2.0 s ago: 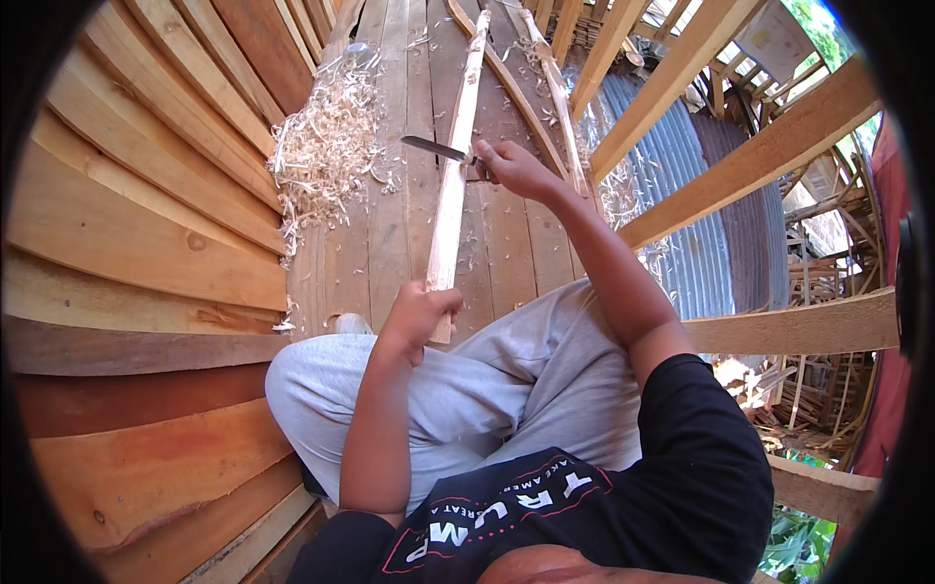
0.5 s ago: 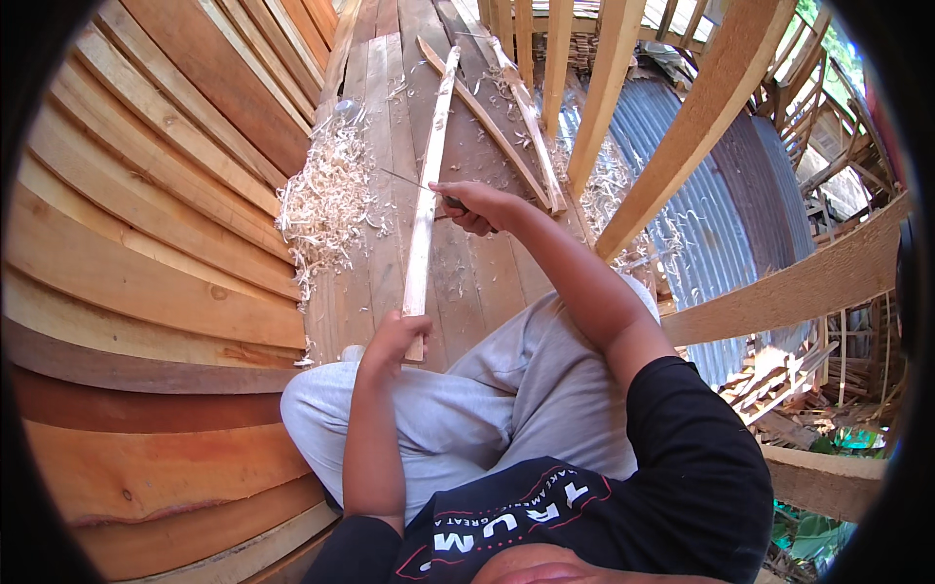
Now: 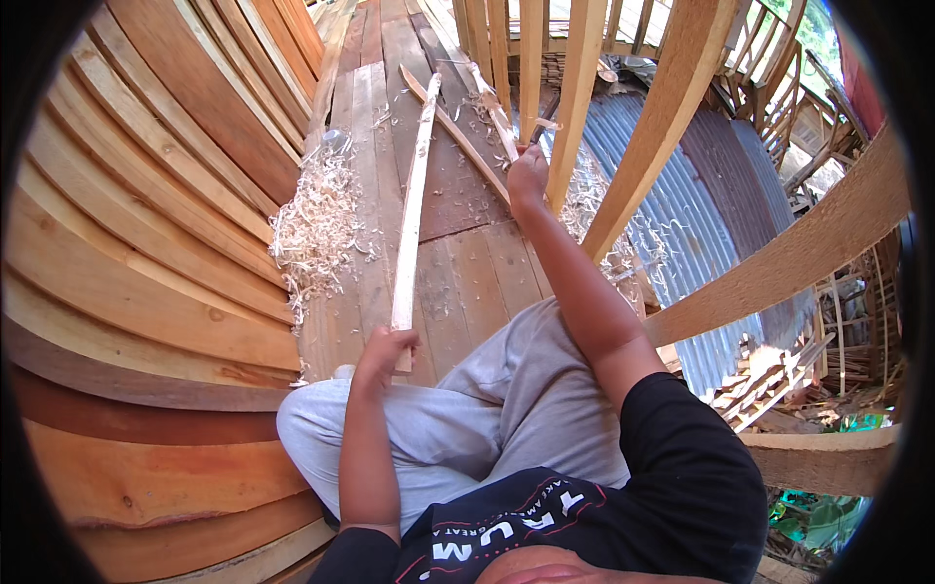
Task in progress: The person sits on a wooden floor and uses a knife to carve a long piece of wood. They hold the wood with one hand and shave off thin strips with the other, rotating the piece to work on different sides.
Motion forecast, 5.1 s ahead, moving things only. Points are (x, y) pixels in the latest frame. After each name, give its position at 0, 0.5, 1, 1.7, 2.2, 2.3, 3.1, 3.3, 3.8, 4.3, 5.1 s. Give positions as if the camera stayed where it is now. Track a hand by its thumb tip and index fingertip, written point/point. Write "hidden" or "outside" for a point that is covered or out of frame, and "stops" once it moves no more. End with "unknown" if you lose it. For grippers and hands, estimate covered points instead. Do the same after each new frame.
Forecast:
long pale carved wooden stick: (412, 215) (409, 220) (416, 228) (432, 237) (436, 234) (434, 234) (435, 226) (432, 225) (430, 217) (418, 218) (395, 222)
knife with dark handle: (536, 134) (493, 178) (432, 269) (409, 283) (406, 292) (405, 292) (394, 314) (389, 315) (395, 272) (413, 233) (374, 195)
left hand: (417, 339)/(414, 340) (419, 339)/(414, 341) (426, 341)/(419, 337) (332, 516)/(313, 496) (350, 517)/(326, 497) (343, 516)/(318, 497) (330, 524)/(311, 510) (323, 521)/(311, 508) (336, 280)/(331, 258) (409, 273)/(430, 293) (408, 283)/(413, 287)
right hand: (529, 146)/(518, 152) (507, 169)/(504, 163) (415, 241)/(430, 259) (426, 254)/(444, 258) (432, 253)/(449, 255) (432, 251)/(449, 253) (434, 243)/(448, 247) (433, 244)/(447, 246) (424, 242)/(445, 246) (428, 224)/(439, 244) (442, 214)/(444, 207)

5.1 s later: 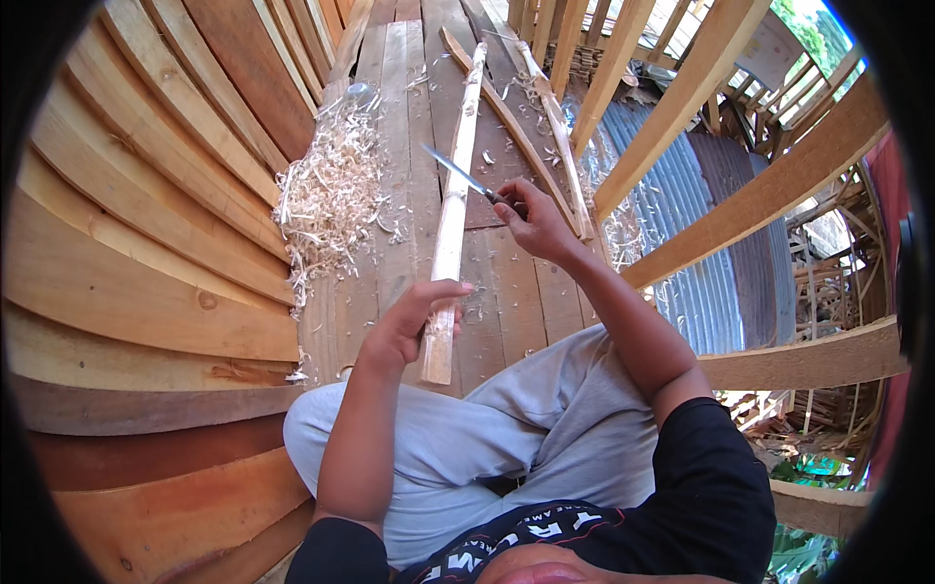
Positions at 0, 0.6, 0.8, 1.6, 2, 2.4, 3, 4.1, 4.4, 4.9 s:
long pale carved wooden stick: (453, 212) (455, 211) (455, 213) (450, 209) (444, 198) (445, 195) (428, 192) stops
knife with dark handle: (479, 188) (454, 185) (453, 182) (480, 151) (510, 176) (522, 237) (487, 238) stops
left hand: (464, 289)/(462, 291) (473, 291)/(470, 294) (473, 291)/(470, 294) (464, 290)/(460, 293) (442, 279)/(444, 281) (444, 278)/(441, 281) (438, 255)/(436, 260) (442, 251)/(444, 258) stops
right hand: (498, 207)/(501, 199) (484, 204)/(488, 200) (468, 203)/(492, 207) (500, 166)/(514, 198) (508, 185)/(513, 197) (527, 246)/(527, 241) (517, 192)/(505, 176) (482, 175)/(487, 160) (477, 188)/(492, 168) (475, 189)/(497, 167)

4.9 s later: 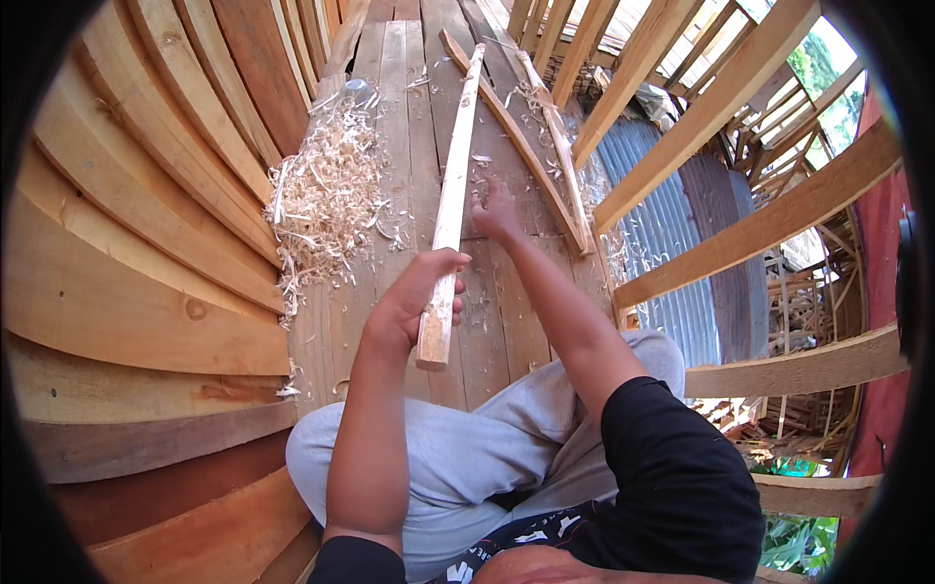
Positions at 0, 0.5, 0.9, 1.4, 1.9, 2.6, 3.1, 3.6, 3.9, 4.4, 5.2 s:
knife with dark handle: (507, 250) (507, 250) (507, 250) (507, 250) (507, 250) (501, 312) (497, 368) stops
right hand: (474, 197)/(496, 177) (475, 172)/(500, 152) (471, 162)/(481, 148) (476, 160)/(502, 153) (475, 158)/(489, 154) (502, 315)/(491, 304) (496, 306)/(475, 264) (479, 287)/(450, 259) (473, 236)/(504, 202) (454, 187)/(497, 157) (459, 197)/(464, 180)

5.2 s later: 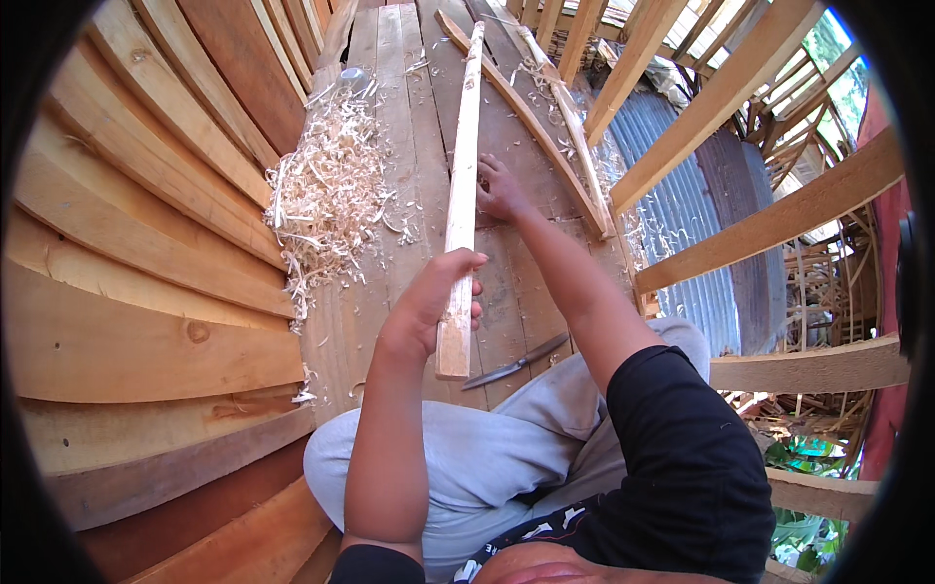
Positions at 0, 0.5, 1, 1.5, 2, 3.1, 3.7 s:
long pale carved wooden stick: (463, 194) (461, 190) (458, 185) (459, 187) (468, 181) (483, 192) (476, 207)
left hand: (483, 255)/(476, 265) (479, 251)/(473, 261) (472, 250)/(469, 259) (475, 249)/(470, 259) (482, 246)/(476, 257) (510, 263)/(486, 273) (512, 267)/(488, 276)
right hand: (472, 183)/(476, 164) (501, 211)/(485, 191) (496, 214)/(492, 214) (474, 61)/(481, 58) (552, 169)/(530, 140) (587, 184)/(501, 180) (586, 179)/(495, 177)

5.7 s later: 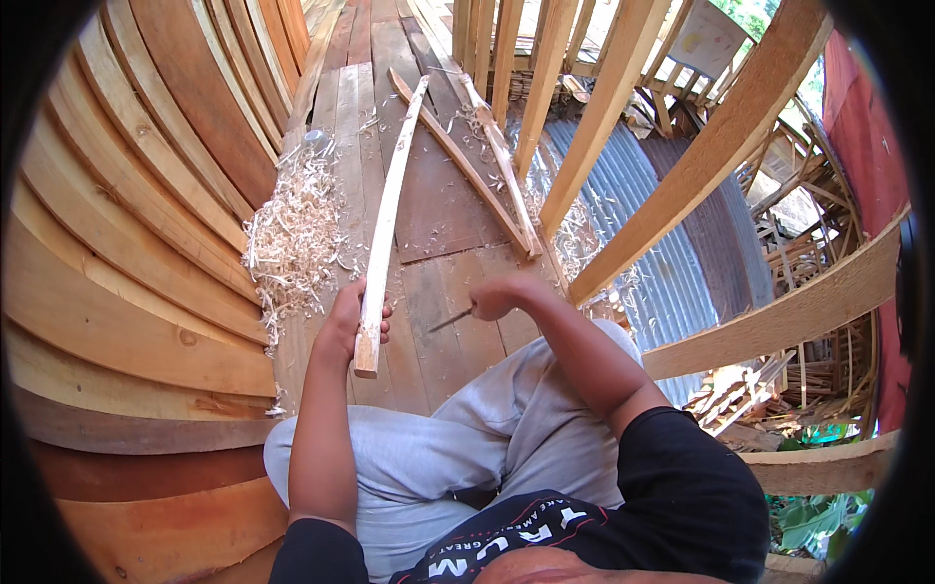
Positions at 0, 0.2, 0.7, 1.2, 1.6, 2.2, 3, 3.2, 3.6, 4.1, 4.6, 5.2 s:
long pale carved wooden stick: (386, 219) (390, 215) (397, 218) (392, 226) (393, 224) (406, 221) (389, 107) (385, 97) (352, 98) (259, 70) (285, 37) (306, 23)
knife with dark handle: (469, 311) (491, 245) (432, 243) (419, 245) (426, 242) (452, 227) (452, 153) (449, 153) (436, 161) (448, 155) (452, 169) (441, 191)
left hand: (366, 276)/(381, 297) (371, 274)/(390, 294) (395, 287)/(411, 295) (409, 321)/(401, 317) (401, 310)/(398, 317) (419, 326)/(407, 321) (414, 299)/(384, 281) (424, 301)/(396, 276) (306, 61)/(272, 32) unknown
right hand: (486, 311)/(492, 312) (507, 256)/(504, 252) (449, 257)/(448, 247) (441, 260)/(443, 252) (448, 261)/(447, 246) (430, 235)/(438, 241) (394, 211)/(420, 203) (399, 207)/(426, 199) (405, 230)/(424, 213) (431, 203)/(437, 197) (439, 185)/(433, 184) (433, 203)/(428, 206)

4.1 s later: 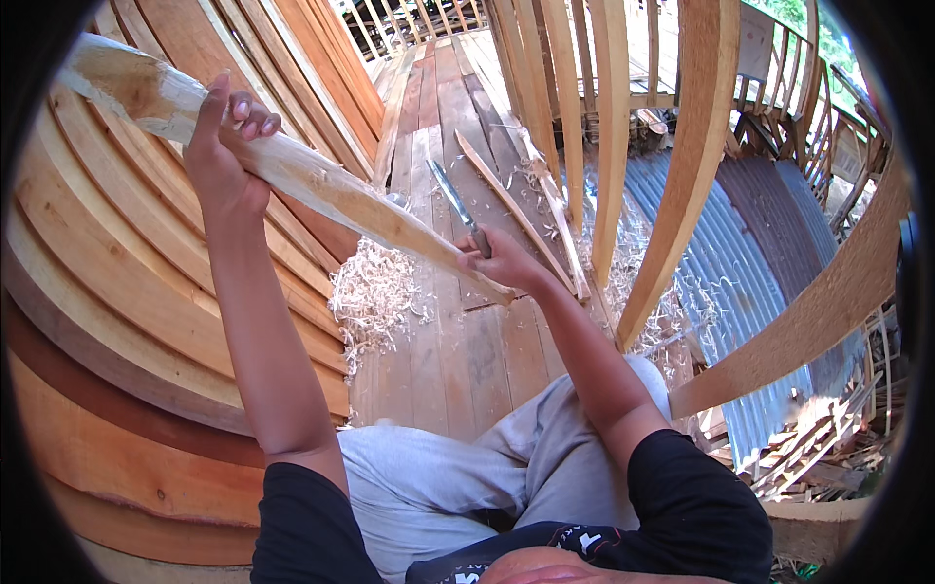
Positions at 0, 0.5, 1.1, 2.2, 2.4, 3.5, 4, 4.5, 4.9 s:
long pale carved wooden stick: (304, 175) (298, 172) (313, 155) (264, 176) (262, 174) (312, 331) (320, 331) (304, 338) (306, 335)
knife with dark handle: (466, 216) (475, 226) (464, 245) (447, 250) (468, 254) (426, 290) (476, 280) (428, 295) (453, 275)
left hand: (227, 77)/(230, 79) (242, 83)/(231, 93) (301, 95)/(296, 99) (286, 138)/(281, 163) (296, 142)/(291, 161) (259, 343)/(271, 353) (267, 355)/(274, 364) (262, 358)/(270, 363) (269, 353)/(277, 357)
right hand: (469, 255)/(475, 250) (477, 239)/(476, 238) (469, 255)/(469, 257) (470, 244)/(475, 275) (485, 247)/(487, 279) (455, 279)/(462, 300) (483, 274)/(490, 296) (461, 281)/(472, 305) (475, 272)/(483, 294)

